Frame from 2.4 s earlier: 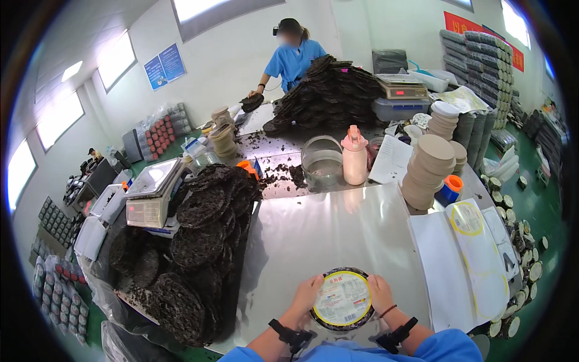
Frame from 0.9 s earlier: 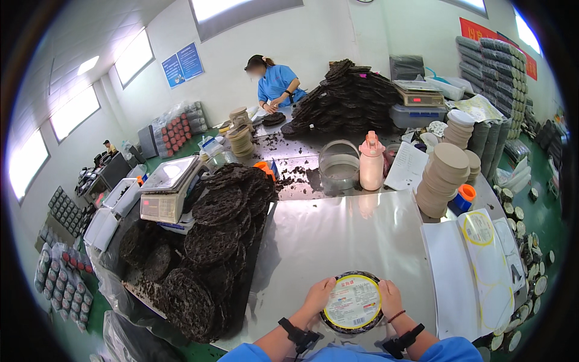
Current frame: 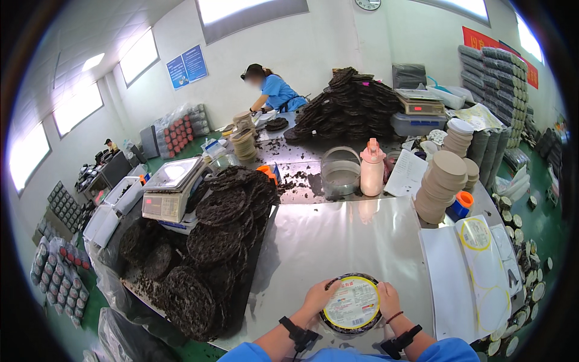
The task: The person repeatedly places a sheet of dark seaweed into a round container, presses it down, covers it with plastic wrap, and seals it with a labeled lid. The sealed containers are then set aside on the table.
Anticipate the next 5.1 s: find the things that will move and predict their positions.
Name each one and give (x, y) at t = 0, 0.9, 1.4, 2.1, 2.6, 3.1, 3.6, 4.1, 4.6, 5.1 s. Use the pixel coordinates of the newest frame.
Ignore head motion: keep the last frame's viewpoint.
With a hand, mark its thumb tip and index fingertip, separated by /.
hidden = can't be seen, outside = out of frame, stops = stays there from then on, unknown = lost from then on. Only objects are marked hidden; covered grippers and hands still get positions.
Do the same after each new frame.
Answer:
wrapped seaweed pack with yellow-rimmed label: (351, 303) (357, 335) (355, 336) (361, 325) (352, 307) (400, 272) (403, 278) (495, 232) hidden hidden
clear round ring mold: (351, 308) (351, 323) (350, 324) (341, 322) (340, 315) (316, 302) stops
left hand: (338, 283)/(336, 282) (344, 319)/(345, 309) (336, 318)/(337, 313) (326, 300)/(335, 304) (318, 283)/(327, 290) (293, 294)/(301, 281) outside outside outside outside
right hand: (379, 284)/(377, 286) (386, 301)/(372, 299) (375, 298)/(367, 304) (394, 297)/(374, 285) (375, 328)/(384, 280) (436, 271)/(415, 267) (429, 284)/(407, 287) (498, 264)/(487, 260) (387, 321)/(386, 319) (377, 344)/(382, 338)

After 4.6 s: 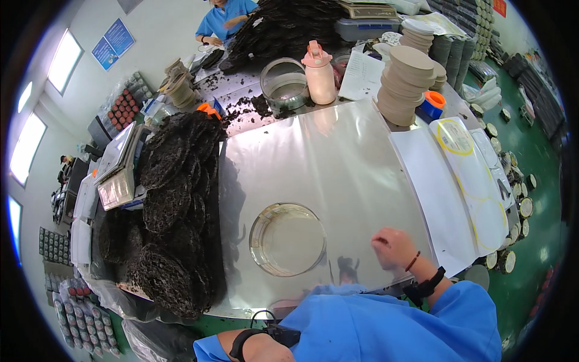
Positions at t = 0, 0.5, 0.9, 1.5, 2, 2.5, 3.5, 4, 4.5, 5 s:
clear round ring mold: (288, 239) (288, 239) (285, 237) (337, 270) (302, 194) (302, 194) (302, 194) (302, 194) (302, 194) (313, 208)
round cardboard disc: (412, 58) (412, 58) (412, 58) (412, 58) (412, 58) (412, 55) (296, 189) hidden hidden hidden
dark round seaweed sheet: (163, 279) (163, 279) (163, 279) (163, 279) (163, 279) (163, 279) (212, 199) (310, 191) (311, 204) (315, 212)
left hand: outside outside (314, 270)/(310, 259) (338, 321)/(348, 300) (356, 272)/(368, 248) (294, 281)/(283, 258) (236, 234)/(234, 218) (308, 223)/(294, 175) (311, 223)/(303, 216) (285, 193)/(283, 189)
right hand: (377, 243)/(375, 241) (372, 271)/(375, 263) (375, 277)/(378, 269) (347, 207)/(348, 203) (372, 242)/(371, 233) (418, 61)/(420, 46) (334, 181)/(326, 167) (330, 212)/(311, 178) (328, 210)/(327, 205) (308, 239)/(295, 220)

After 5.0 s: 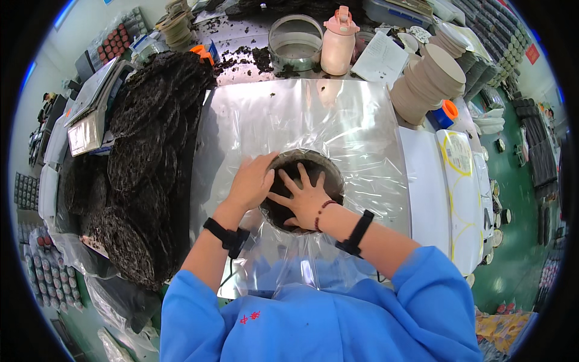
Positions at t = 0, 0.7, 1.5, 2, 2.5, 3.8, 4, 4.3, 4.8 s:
dark round seaweed sheet: (126, 245) (126, 245) (126, 245) (126, 245) (126, 245) (299, 188) stops
left hand: (273, 166)/(271, 161) (312, 267)/(320, 249) (299, 238)/(256, 203) (334, 259)/(343, 249) (264, 257)/(265, 243) (269, 209)/(251, 188) (228, 169)/(208, 155) (239, 176)/(223, 160) (159, 247)/(127, 235)

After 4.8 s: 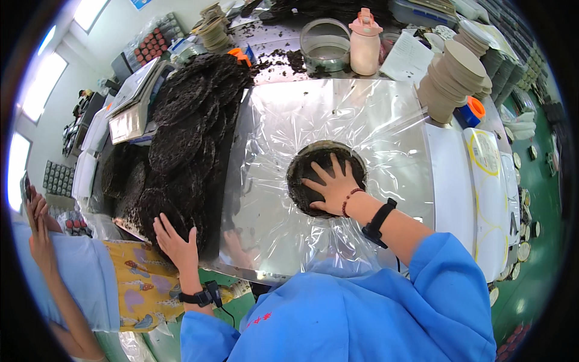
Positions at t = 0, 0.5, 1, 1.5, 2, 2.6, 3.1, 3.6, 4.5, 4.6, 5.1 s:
dark round seaweed sheet: (167, 224) (177, 175) (321, 177) (324, 180) (324, 178) (323, 179) (326, 181) stops
left hand: (190, 228)/(160, 214) (179, 227)/(165, 210) (290, 184)/(272, 164) (342, 189)/(331, 185) (335, 186)/(327, 185) (341, 191)/(330, 155) (349, 194)/(336, 159) (349, 197)/(347, 167) stops
right hand: (312, 204)/(306, 181) (343, 164)/(346, 164) (337, 147)/(348, 142) (339, 149)/(348, 141) (329, 150)/(339, 145) (335, 154)/(339, 150) (341, 161)/(343, 158) (338, 154)/(345, 134) (334, 149)/(340, 137) (334, 186)/(339, 174) (322, 257)/(323, 235)

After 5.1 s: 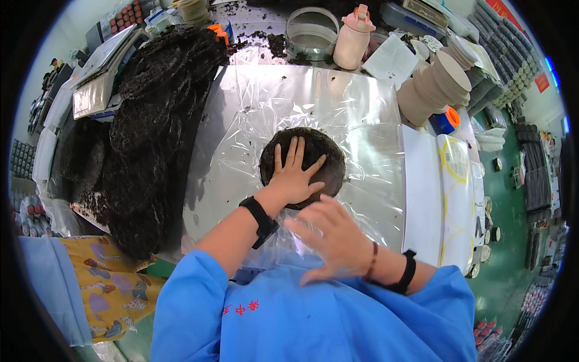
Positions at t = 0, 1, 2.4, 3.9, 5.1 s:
clear round ring mold: hidden hidden hidden (311, 184) (320, 209)
clear plastic wrap sheet: (303, 172) (306, 171) (311, 170) (296, 170) (295, 181)
dark round seaweed sheet: (302, 168) (302, 168) (299, 168) (312, 182) (320, 209)
left hand: (321, 185)/(322, 157) (326, 184)/(325, 154) (328, 186)/(326, 154) (194, 192)/(200, 185) (333, 228)/(338, 207)
right hand: (299, 253)/(301, 229) (409, 169)/(409, 168) (415, 226)/(405, 185) (299, 231)/(313, 216) (340, 202)/(335, 181)

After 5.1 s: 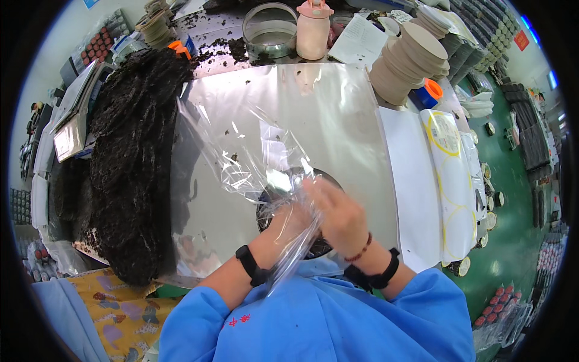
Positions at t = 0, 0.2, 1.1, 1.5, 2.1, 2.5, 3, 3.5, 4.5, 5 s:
clear plastic wrap sheet: (276, 186) (281, 183) (303, 210) (304, 210) (303, 210) (302, 211) (298, 210) (294, 217) (299, 212) hidden
round yellow-rimmed label: (444, 134) (444, 134) (444, 134) (444, 134) (444, 134) (444, 134) (444, 134) (436, 133) (442, 129) (305, 208)
left hand: (319, 229)/(321, 206) (312, 224)/(314, 215) (304, 210)/(305, 203) (306, 222)/(318, 191) (304, 216)/(319, 194) (296, 218)/(317, 196) (309, 234)/(316, 198) (305, 237)/(309, 204) (300, 215)/(305, 205) (305, 234)/(311, 214)
right hand: (318, 203)/(307, 184) (323, 216)/(312, 200) (318, 219)/(310, 196) (315, 223)/(306, 210) (312, 179)/(323, 172) (311, 188)/(318, 183) (414, 175)/(419, 165) (417, 141)/(422, 133) (429, 120)/(431, 122) (330, 240)/(315, 229)

